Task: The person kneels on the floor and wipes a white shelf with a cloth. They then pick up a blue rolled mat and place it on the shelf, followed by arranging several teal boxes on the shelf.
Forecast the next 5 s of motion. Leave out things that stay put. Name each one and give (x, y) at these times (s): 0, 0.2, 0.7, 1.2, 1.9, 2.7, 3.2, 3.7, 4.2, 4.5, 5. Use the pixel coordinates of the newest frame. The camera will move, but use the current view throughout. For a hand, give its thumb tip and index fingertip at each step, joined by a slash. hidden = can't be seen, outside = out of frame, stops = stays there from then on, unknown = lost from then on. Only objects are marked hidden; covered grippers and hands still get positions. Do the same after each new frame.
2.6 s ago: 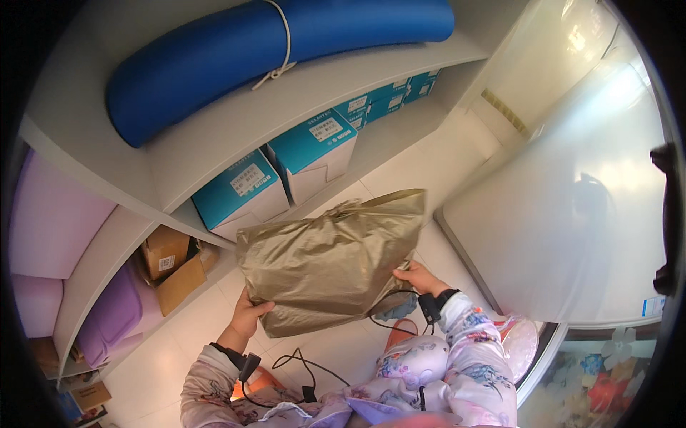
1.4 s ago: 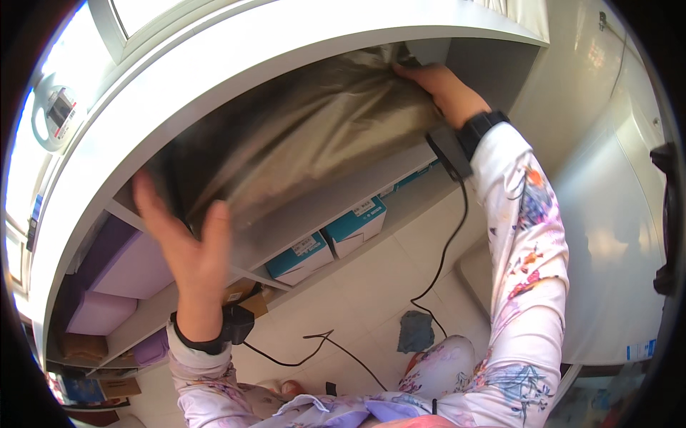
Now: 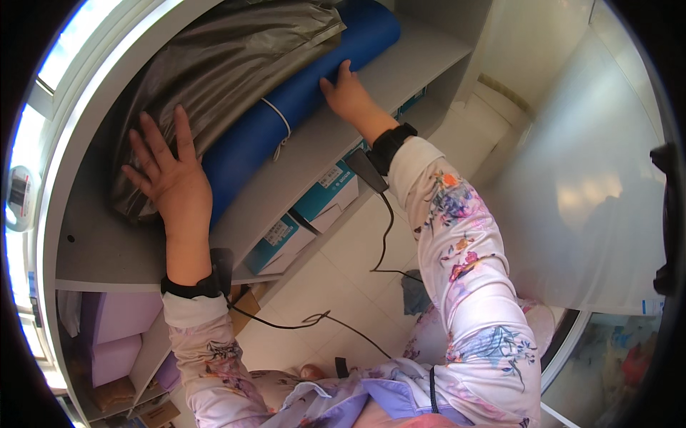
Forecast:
gold plastic bag: (225, 80) (219, 93) (145, 191) stops
teal and white box: (279, 243) (279, 243) (279, 243) (279, 243) (279, 243) (277, 249) (306, 259) (313, 268) (363, 274) (352, 286) (347, 289)
left hand: (196, 152)/(182, 108) (213, 162)/(190, 114) (243, 209)/(220, 160) (323, 304)/(316, 292) (305, 293)/(295, 281) (287, 286)/(265, 267) (300, 294)/(280, 269) (319, 317)/(296, 302) (348, 341)/(352, 324) (338, 362)/(337, 360) (323, 332)/(319, 330)
right hand: (320, 83)/(349, 65) (310, 124)/(339, 93) (313, 174)/(323, 146) (367, 232)/(366, 238) (347, 240)/(348, 235) (304, 257)/(299, 233) (341, 235)/(346, 233) (333, 266)/(329, 261) (383, 279)/(379, 270) (372, 303)/(375, 280) (429, 280)/(431, 269)

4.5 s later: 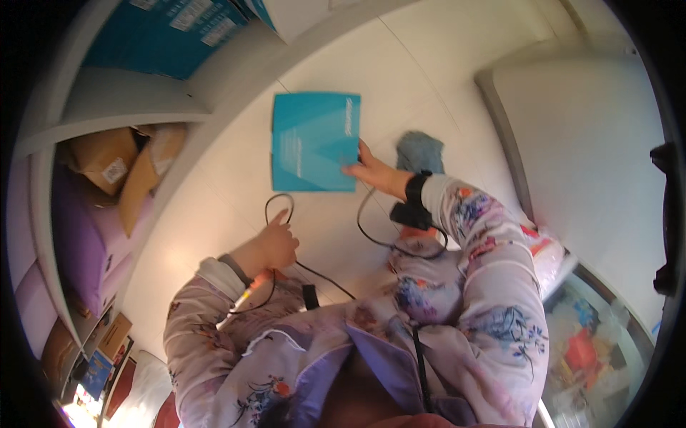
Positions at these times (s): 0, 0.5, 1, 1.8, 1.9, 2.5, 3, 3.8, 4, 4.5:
blue-gray cloth: (419, 153) (411, 164) (367, 86) (324, 173) (323, 171) (344, 194) (347, 69) (348, 35) outside outside
teal and white box: (315, 142) (307, 147) (309, 145) (307, 138) (304, 138) (294, 156) (248, 146) stops
teal and white box: (292, 15) (292, 15) (292, 15) (292, 15) (292, 15) (292, 15) (292, 15) (292, 15) outside outside
left hand: (287, 256)/(286, 251) (267, 210)/(263, 207) (279, 183)/(270, 178) (286, 186)/(278, 183) (287, 188)/(279, 184) (267, 181)/(262, 174) (332, 219)/(340, 185) (304, 126)/(295, 111) (241, 33)/(262, 50) (224, 23)/(278, 49)
right hand: (344, 170)/(351, 138) (423, 155)/(428, 141) (377, 128)/(384, 108) (339, 194)/(311, 169) (345, 195)/(316, 172) (336, 175)/(337, 192) (369, 83)/(370, 59) (355, 31)/(356, 33) outside outside

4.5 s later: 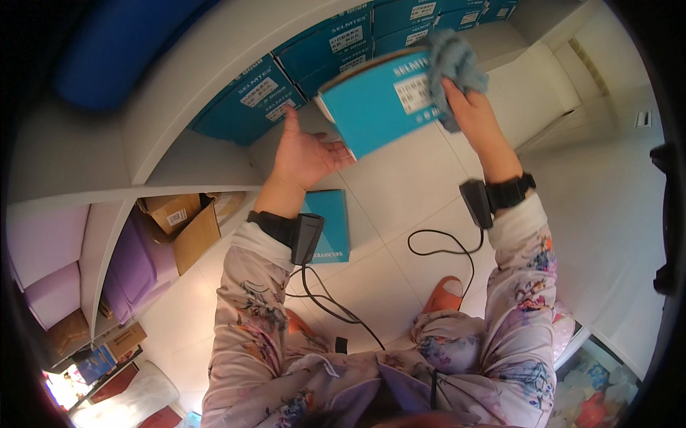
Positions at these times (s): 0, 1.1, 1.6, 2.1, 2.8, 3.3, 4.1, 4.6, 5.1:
blue-gray cloth: (454, 73) (314, 209) (366, 294) (379, 285) stops
teal and white box: (384, 103) (326, 260) (311, 254) (288, 248) (283, 250) (308, 231) (234, 262) stops
left hand: (292, 106)/(335, 134) (300, 259)/(284, 221) (292, 267)/(283, 226) (296, 269)/(297, 248) (273, 265)/(264, 260) (264, 229)/(284, 222) (203, 298)/(207, 298) (253, 270)/(229, 263) (261, 272)/(231, 263)
right hand: (446, 80)/(442, 79) (324, 252)/(305, 235) (393, 328)/(382, 327) (357, 280)/(356, 250) (344, 257)/(342, 222) (361, 197)/(347, 208) (270, 217)/(280, 209) (313, 82)/(320, 80) (232, 57)/(248, 27)

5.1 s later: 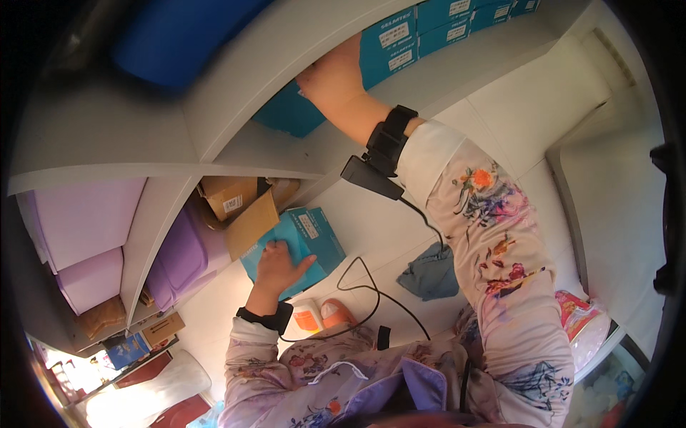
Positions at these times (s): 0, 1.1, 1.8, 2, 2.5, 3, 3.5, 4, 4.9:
blue-gray cloth: (431, 273) (431, 273) (419, 242) (414, 233) (372, 226) stops
teal and white box: hidden hidden hidden hidden hidden hidden hidden (287, 93) (472, 158)
right hand: (290, 51)/(303, 23) (372, 207)/(367, 189) (431, 247)/(430, 239) (423, 234)/(418, 223) (353, 180)/(331, 149) (253, 67)/(245, 57) (293, 79)/(296, 44) (296, 56)/(306, 55) (522, 172)/(505, 167)

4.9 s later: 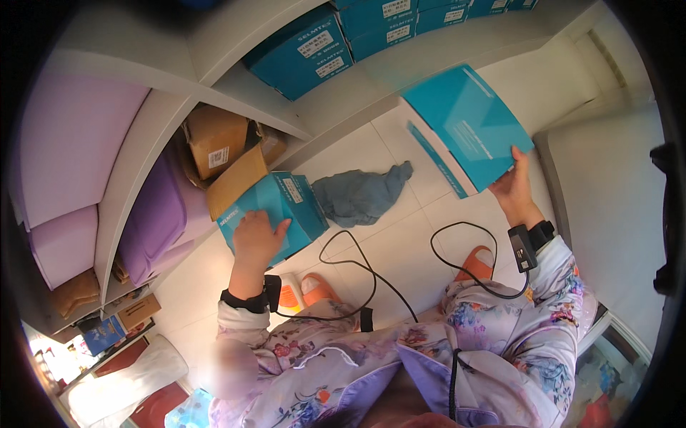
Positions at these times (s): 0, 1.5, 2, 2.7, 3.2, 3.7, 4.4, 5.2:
teal and white box: (466, 128) (485, 135) stops
teal and white box: (295, 51) (291, 66) (292, 68) (465, 122) (505, 135) (505, 117) stops
teal and white box: (312, 77) (312, 77) (312, 77) (312, 77) (312, 77) (312, 77) (307, 62) (336, 88)
left hand: (286, 223)/(262, 223) (308, 222)/(285, 213) (308, 223)/(285, 213) (297, 220)/(276, 211) (292, 222)/(271, 214) (297, 222)/(275, 213) (302, 224)/(280, 214) (304, 222)/(282, 213)
right hand: (515, 145)/(497, 143) (302, 4)/(320, 11) (315, 41)/(333, 34) (527, 129)/(506, 124) (545, 155)/(551, 154) (458, 146)/(465, 133) (291, 79)/(285, 56) (377, 107)/(408, 104)

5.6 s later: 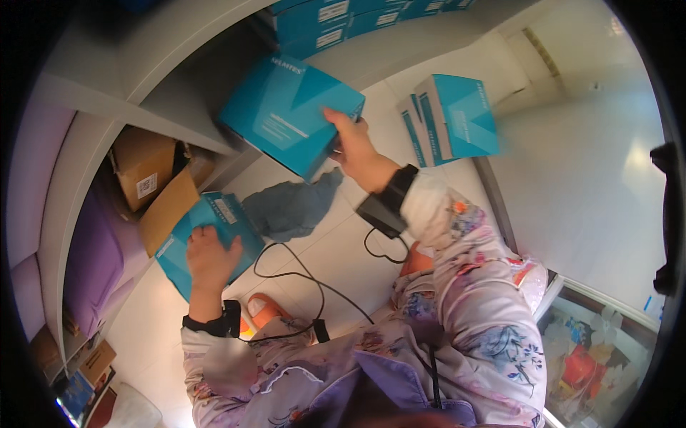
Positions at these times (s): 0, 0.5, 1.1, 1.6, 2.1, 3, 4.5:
blue-gray cloth: (293, 208) (293, 208) (293, 208) (288, 211) (220, 252) hidden (210, 239)
teal and white box: (292, 114) (475, 115) (481, 111) stops
left hand: (234, 241)/(212, 235) (233, 240)/(212, 239) (349, 407)/(328, 330) (290, 397)/(295, 337) (280, 361)/(271, 347) (280, 100)/(270, 83) (343, 201)/(347, 192)
right hand: (326, 110)/(347, 117) (514, 137)/(495, 135) (425, 162)/(425, 143) (306, 218)/(294, 207) (241, 248)/(220, 224) outside (410, 173)/(398, 168)

